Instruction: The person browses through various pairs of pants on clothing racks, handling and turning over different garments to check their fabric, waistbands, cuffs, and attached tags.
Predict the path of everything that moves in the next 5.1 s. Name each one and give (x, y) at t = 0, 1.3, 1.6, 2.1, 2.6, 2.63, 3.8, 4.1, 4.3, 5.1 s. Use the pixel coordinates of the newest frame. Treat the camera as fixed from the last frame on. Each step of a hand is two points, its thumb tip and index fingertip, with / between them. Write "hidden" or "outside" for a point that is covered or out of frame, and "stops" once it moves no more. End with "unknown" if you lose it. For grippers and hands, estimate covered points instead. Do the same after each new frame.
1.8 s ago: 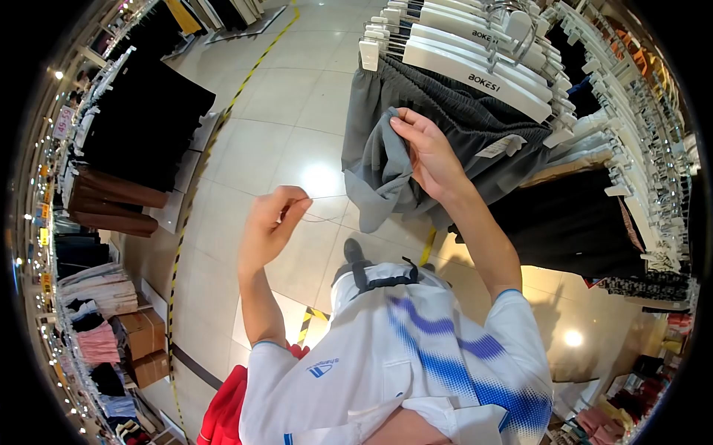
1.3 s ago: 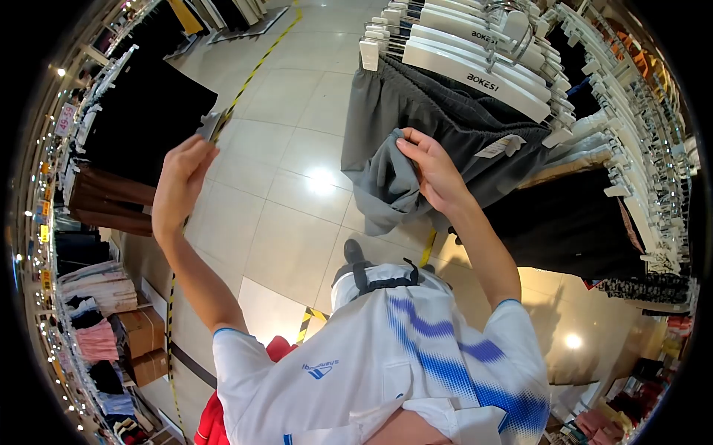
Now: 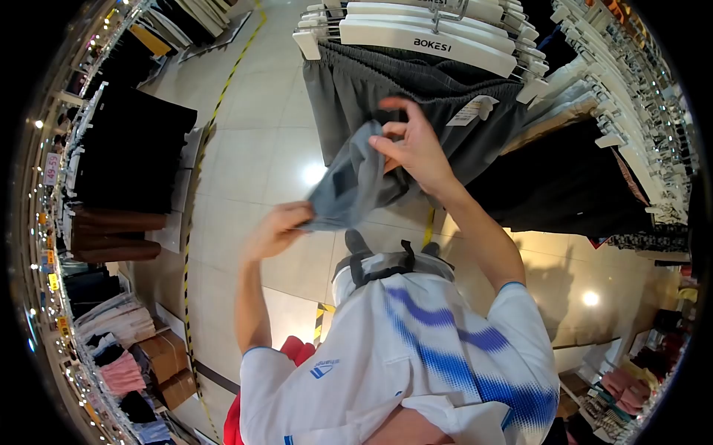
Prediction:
gray elastic-waist pants: (384, 139) (371, 155) (374, 149) (389, 145) (395, 138) (397, 138) (417, 142) (416, 142) (414, 142) (407, 134)
left hand: (315, 228)/(306, 223) (147, 215)/(162, 195) (131, 230)/(123, 213) (199, 214)/(208, 213) (308, 215)/(303, 224) (315, 215)/(309, 221) (389, 160)/(401, 163) (383, 160)/(393, 162) (367, 153)/(374, 155) (397, 207)/(372, 185)
right hand: (377, 137)/(381, 114) (351, 228)/(340, 210) (386, 203)/(379, 197) (463, 189)/(477, 178) (433, 191)/(443, 190) (432, 191)/(441, 190) (411, 237)/(412, 222) (419, 218)/(429, 193) (426, 212)/(431, 209) (438, 154)/(426, 152)

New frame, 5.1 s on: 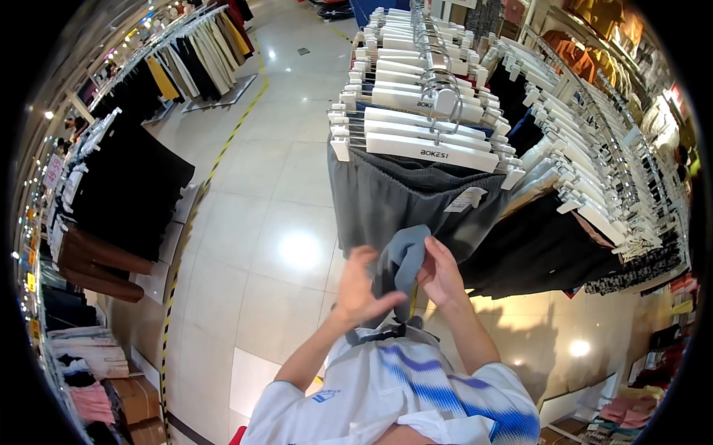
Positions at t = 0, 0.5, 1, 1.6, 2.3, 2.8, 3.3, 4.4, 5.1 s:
gray elastic-waist pants: (407, 222) (404, 218) (399, 226) (406, 222) (403, 226) (406, 230) (408, 225) (414, 235) (411, 234)
left hand: (398, 280)/(379, 262) (341, 275)/(341, 267) (362, 250)/(364, 250) (396, 262)/(382, 243) (360, 235)/(359, 236) (355, 224)/(349, 224) (364, 276)/(366, 269) (335, 244)/(361, 245) (373, 276)/(379, 261)
right hand: (430, 238)/(420, 236) (467, 220)/(453, 212) (413, 252)/(425, 236) (387, 265)/(398, 266) (425, 233)/(417, 235) (437, 219)/(422, 220) (459, 227)/(449, 220) (474, 249)/(465, 247) (432, 297)/(431, 280)

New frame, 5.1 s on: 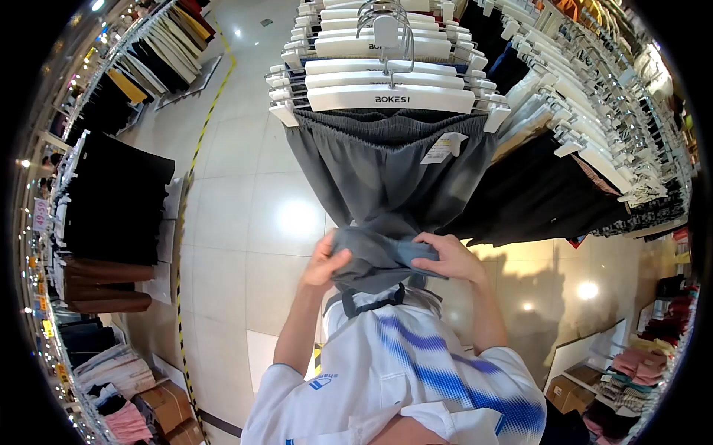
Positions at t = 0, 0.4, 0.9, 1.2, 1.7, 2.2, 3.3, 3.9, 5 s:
gray elastic-waist pants: (384, 195) (392, 185) (423, 199) (409, 195) (384, 199) (385, 198) (382, 186) (388, 183) (378, 169)
left hand: (345, 250)/(352, 231) (418, 272)/(414, 265) (409, 226)/(401, 214) (368, 230)/(374, 212) (336, 230)/(330, 224) (346, 230)/(342, 224) (372, 219)/(365, 218) (357, 227)/(360, 217) (380, 248)/(380, 237)
right hand: (418, 264)/(416, 243) (446, 240)/(435, 232) (630, 257)/(629, 259) (644, 242)/(642, 243) (625, 247)/(621, 253) (616, 245)/(610, 247) (412, 237)/(411, 240) (417, 249)/(413, 245) (493, 224)/(499, 223)

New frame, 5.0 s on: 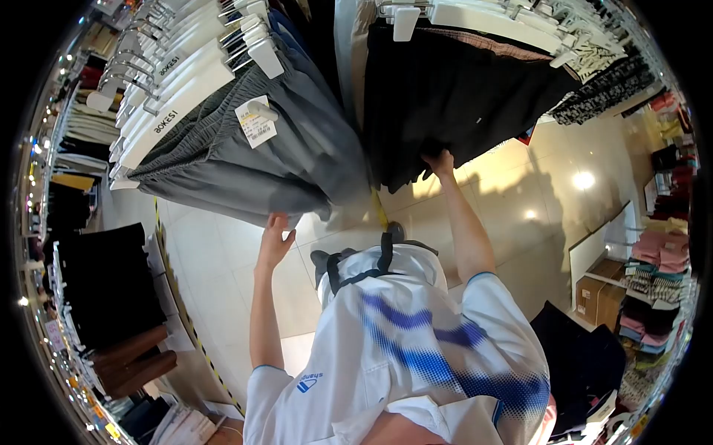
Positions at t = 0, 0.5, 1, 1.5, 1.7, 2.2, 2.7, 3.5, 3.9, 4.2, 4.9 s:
black pants: (451, 100) (454, 114) (439, 153) (420, 170) (417, 171) (433, 155) (426, 150) (424, 129) (399, 118) (392, 120) (475, 109)
left hand: (294, 232)/(287, 223) (388, 232)/(371, 205) (397, 247)/(389, 237) (355, 248)/(360, 228) (338, 236)/(342, 220) (348, 248)/(361, 248) (405, 285)/(405, 275) (338, 268)/(344, 267) (333, 259)/(333, 265) (347, 252)/(345, 260) (505, 165)/(492, 159)
right hand: (422, 153)/(431, 149) (427, 166)/(423, 173) (467, 183)/(447, 180) (377, 268)/(373, 257) (384, 267)/(379, 263) (405, 251)/(411, 233) (438, 204)/(433, 202) (505, 186)/(508, 178) (514, 124)/(516, 108) (529, 133)/(528, 121) (532, 135)/(531, 130)

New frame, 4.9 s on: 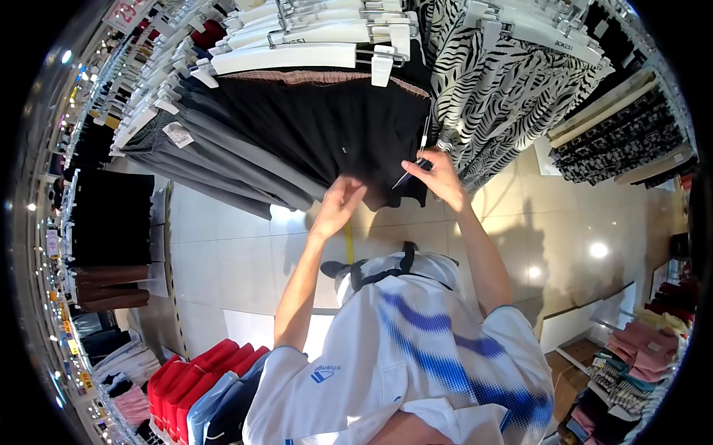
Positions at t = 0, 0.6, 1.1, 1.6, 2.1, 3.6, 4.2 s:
black pants: (340, 133) (335, 131) (328, 125) stops
bunch of hang tags: (410, 172) (419, 228) (395, 198) (385, 193) (387, 189) (383, 195) (381, 192)
left hand: (366, 194)/(359, 186) (387, 145)/(380, 157) (377, 191)/(391, 187) (378, 191)/(384, 179) (366, 189)/(369, 188) (346, 184)/(397, 177) (340, 181)/(393, 177)
right hand: (406, 165)/(417, 161) (413, 205)/(407, 199) (413, 159)/(414, 170) (406, 179)/(404, 174) (412, 181)/(407, 174) (409, 185)/(405, 180) (405, 184)/(401, 176)

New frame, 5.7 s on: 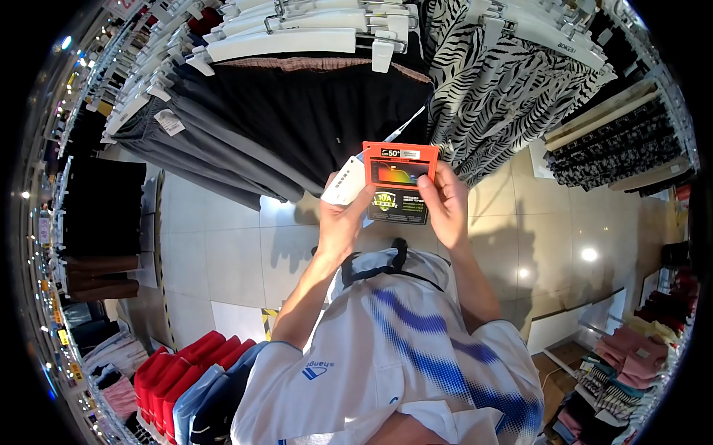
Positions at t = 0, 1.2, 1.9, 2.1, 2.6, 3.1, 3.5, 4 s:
left hand: (372, 186)/(366, 171) (363, 177)/(363, 159) (360, 178)/(360, 160) (361, 178)/(360, 160) (315, 161)/(356, 150) (317, 162)/(358, 151) (312, 164)/(348, 152) (311, 163)/(345, 152)
right hand: (429, 171)/(419, 162) (416, 170)/(406, 158) (416, 174)/(406, 171) (417, 174)/(407, 171) stops

